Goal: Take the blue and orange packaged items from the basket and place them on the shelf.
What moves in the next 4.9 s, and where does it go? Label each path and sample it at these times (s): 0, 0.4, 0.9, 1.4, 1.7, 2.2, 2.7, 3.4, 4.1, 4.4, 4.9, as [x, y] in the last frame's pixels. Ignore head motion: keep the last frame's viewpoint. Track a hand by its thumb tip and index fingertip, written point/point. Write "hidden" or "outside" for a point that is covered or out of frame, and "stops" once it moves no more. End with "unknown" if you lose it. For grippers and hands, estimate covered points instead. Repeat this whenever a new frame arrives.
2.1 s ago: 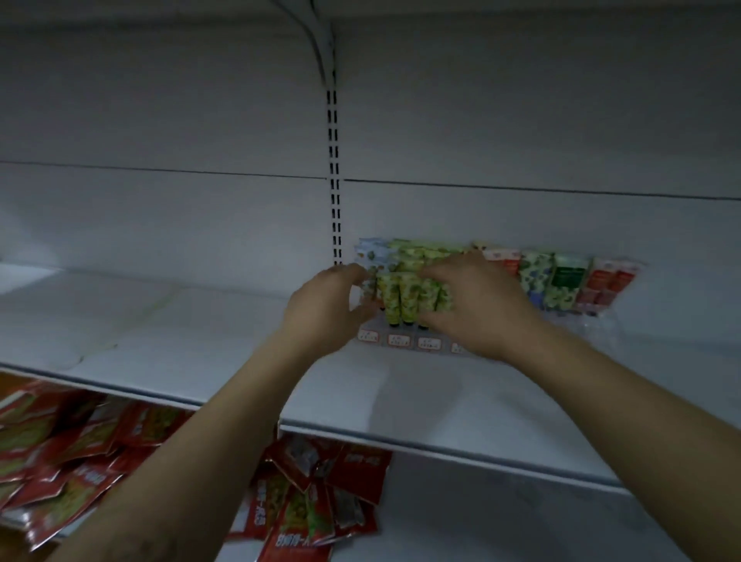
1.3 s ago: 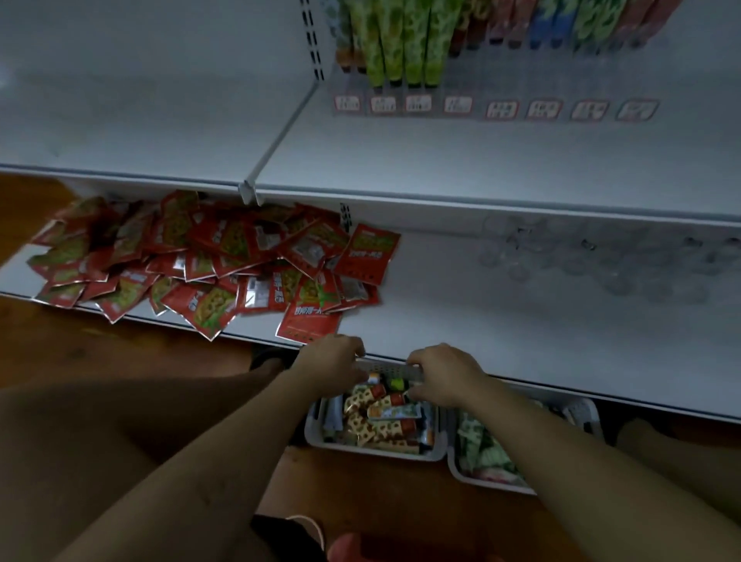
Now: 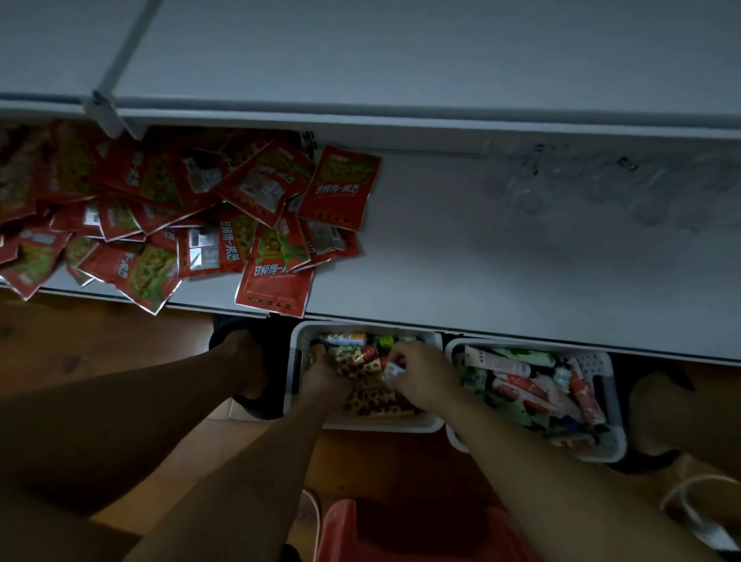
blue and orange tube: [328, 354] [334, 351] [332, 334] [318, 258] [292, 91] outside outside outside outside outside outside
blue and orange tube: [394, 371] [399, 357] [384, 351] [361, 298] [330, 120] hidden outside outside outside outside outside
left hand: [346, 379]/[334, 359] [338, 368]/[339, 354] [332, 351]/[318, 352] [301, 261]/[310, 266] [224, 49]/outside unknown
right hand: [386, 376]/[385, 361] [386, 359]/[388, 353] [376, 344]/[387, 350] [353, 270]/[380, 300] [288, 44]/[353, 91] unknown

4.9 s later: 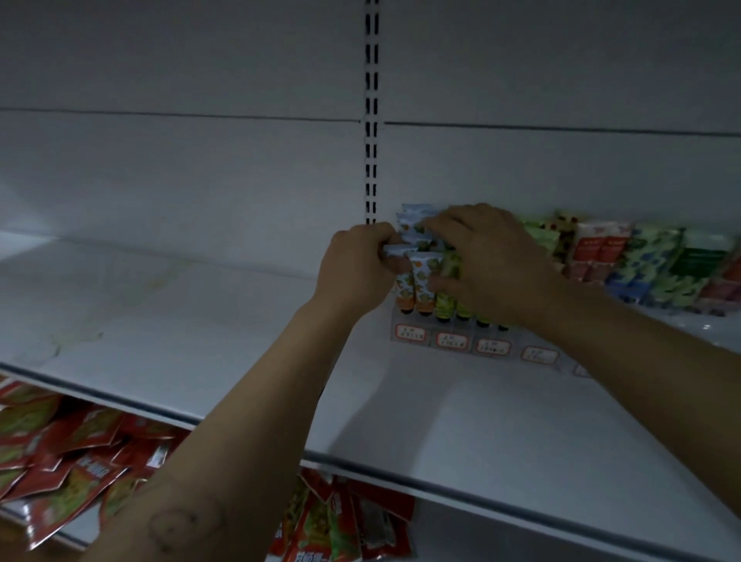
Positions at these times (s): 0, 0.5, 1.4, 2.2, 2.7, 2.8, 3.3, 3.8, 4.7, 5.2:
blue and orange tube: [403, 279] [397, 265] stops
blue and orange tube: outside outside outside hidden hidden hidden outside [447, 482] [407, 286] [397, 283]
blue and orange tube: outside outside outside outside outside outside outside outside [435, 286] [429, 287]
left hand: [397, 259]/[393, 255] [471, 412]/[458, 321] outside outside outside outside outside [493, 508]/[442, 485] [416, 298]/[395, 280] [404, 290]/[386, 277]
right hand: [427, 282]/[428, 222] [490, 428]/[519, 295] outside outside outside outside outside [507, 538]/[524, 508] [431, 283]/[432, 261] [429, 281]/[431, 260]

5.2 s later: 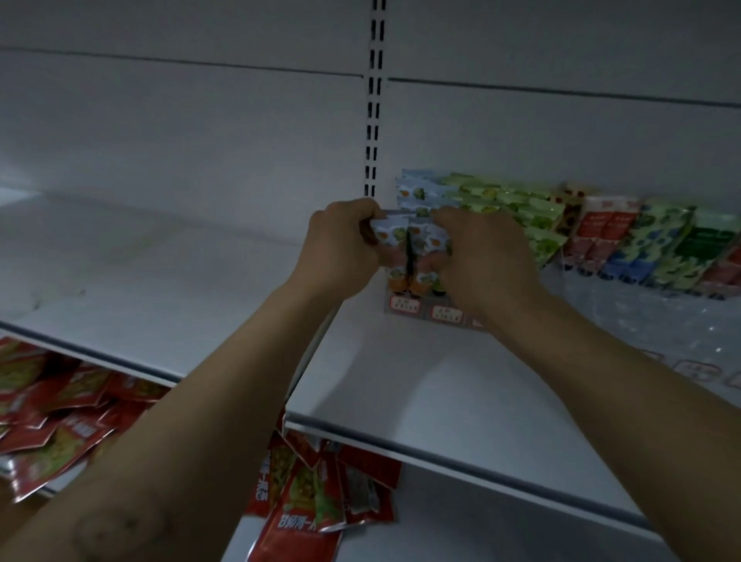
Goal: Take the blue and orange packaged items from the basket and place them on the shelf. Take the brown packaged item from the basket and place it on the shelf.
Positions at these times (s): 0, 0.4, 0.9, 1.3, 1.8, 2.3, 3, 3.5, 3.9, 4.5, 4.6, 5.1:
blue and orange tube: [394, 249] [399, 249] [389, 260] [398, 257] [404, 265] stops
brown spotted tube: hidden hidden hidden hidden hidden hidden hidden hidden outside outside outside [592, 383]
brown spotted tube: hidden hidden hidden hidden hidden hidden hidden hidden outside outside outside [728, 412]
left hand: [400, 257]/[383, 243] [410, 261]/[394, 240] [395, 267]/[389, 248] [396, 267]/[399, 247] [478, 424]/[458, 338] outside outside outside outside outside outside [663, 353]/[584, 351]
right hand: [428, 249]/[431, 227] [413, 253]/[418, 230] [414, 261]/[419, 236] [417, 270]/[413, 229] [538, 443]/[585, 313] outside outside outside outside outside outside [734, 396]/[718, 403]

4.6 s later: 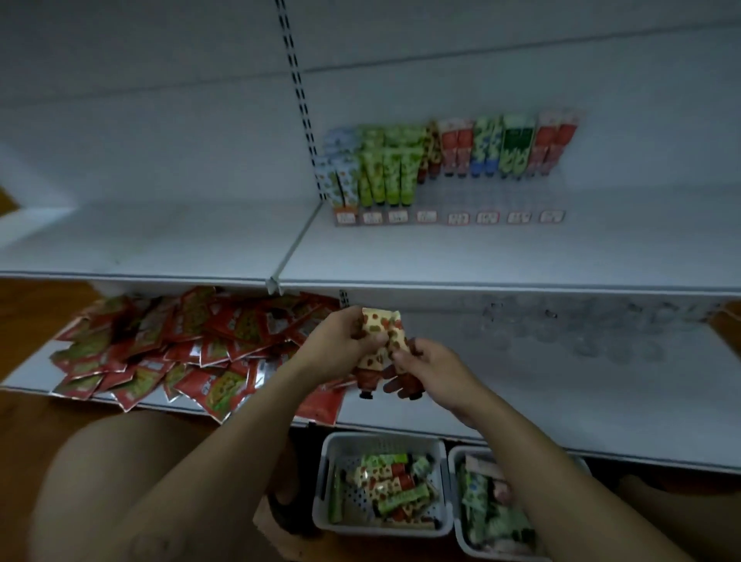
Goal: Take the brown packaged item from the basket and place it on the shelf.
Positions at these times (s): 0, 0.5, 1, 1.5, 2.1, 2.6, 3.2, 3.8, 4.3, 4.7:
brown spotted tube: [372, 351] [394, 208] [426, 136] [426, 152] [428, 153] [423, 159] stops
brown spotted tube: [402, 353] [446, 206] [461, 141] [445, 148] [446, 151] [442, 150] [441, 150] [438, 153] stops
left hand: [386, 336]/[377, 338] [414, 179]/[393, 190] [439, 115]/[424, 110] [436, 134]/[427, 125] [433, 134]/[433, 127] [430, 128]/[426, 122] [437, 128]/[427, 126] [423, 134]/[409, 135] [430, 119]/[407, 133] [428, 119]/[412, 130]
right hand: [394, 349]/[389, 357] [444, 190]/[447, 198] [462, 135]/[466, 127] [450, 133]/[452, 128] [462, 138]/[457, 132] [447, 134]/[448, 128] [448, 134]/[449, 129] [437, 138]/[439, 131] [439, 135]/[445, 136] [443, 140]/[445, 142]

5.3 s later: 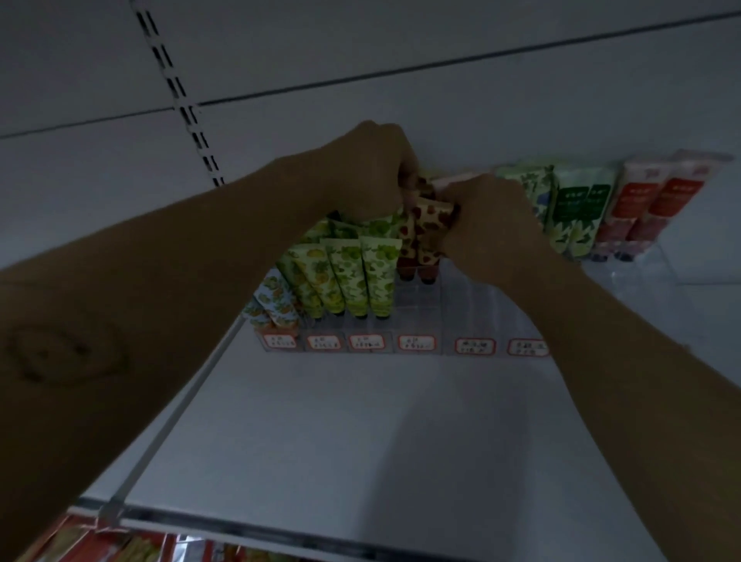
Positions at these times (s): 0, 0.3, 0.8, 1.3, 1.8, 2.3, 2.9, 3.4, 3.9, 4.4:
brown spotted tube: hidden hidden hidden hidden hidden hidden hidden outside outside [430, 209]
brown spotted tube: hidden hidden hidden hidden hidden hidden hidden outside outside [494, 216]
left hand: [394, 191]/[401, 199] [399, 191]/[402, 200] [395, 287]/[398, 225] outside outside outside outside outside [402, 486]/[349, 484] [423, 162]/[425, 148]
right hand: [442, 222]/[436, 217] [437, 216]/[429, 208] [436, 272]/[457, 198] outside outside outside outside outside [403, 486]/[412, 427] [473, 201]/[491, 201]

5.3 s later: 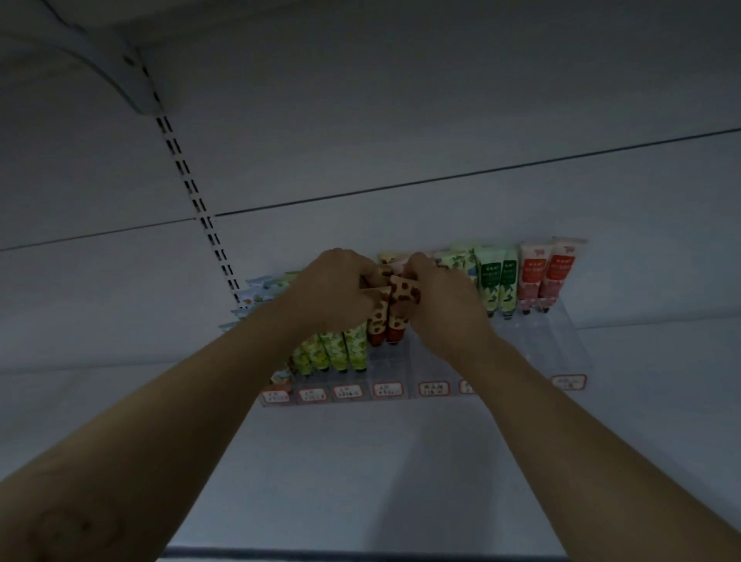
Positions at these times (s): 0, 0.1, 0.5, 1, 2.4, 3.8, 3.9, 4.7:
brown spotted tube: [379, 314] [378, 312] [377, 314] [377, 316] [367, 338] stops
brown spotted tube: [401, 307] [399, 308] [396, 309] [397, 310] [390, 334] stops
left hand: [376, 290]/[374, 291] [376, 287]/[371, 287] [373, 281]/[364, 272] [374, 293]/[364, 275] outside outside outside outside
right hand: [397, 299]/[407, 279] [396, 298]/[402, 277] [394, 285]/[396, 279] [410, 308]/[413, 302] outside outside outside outside

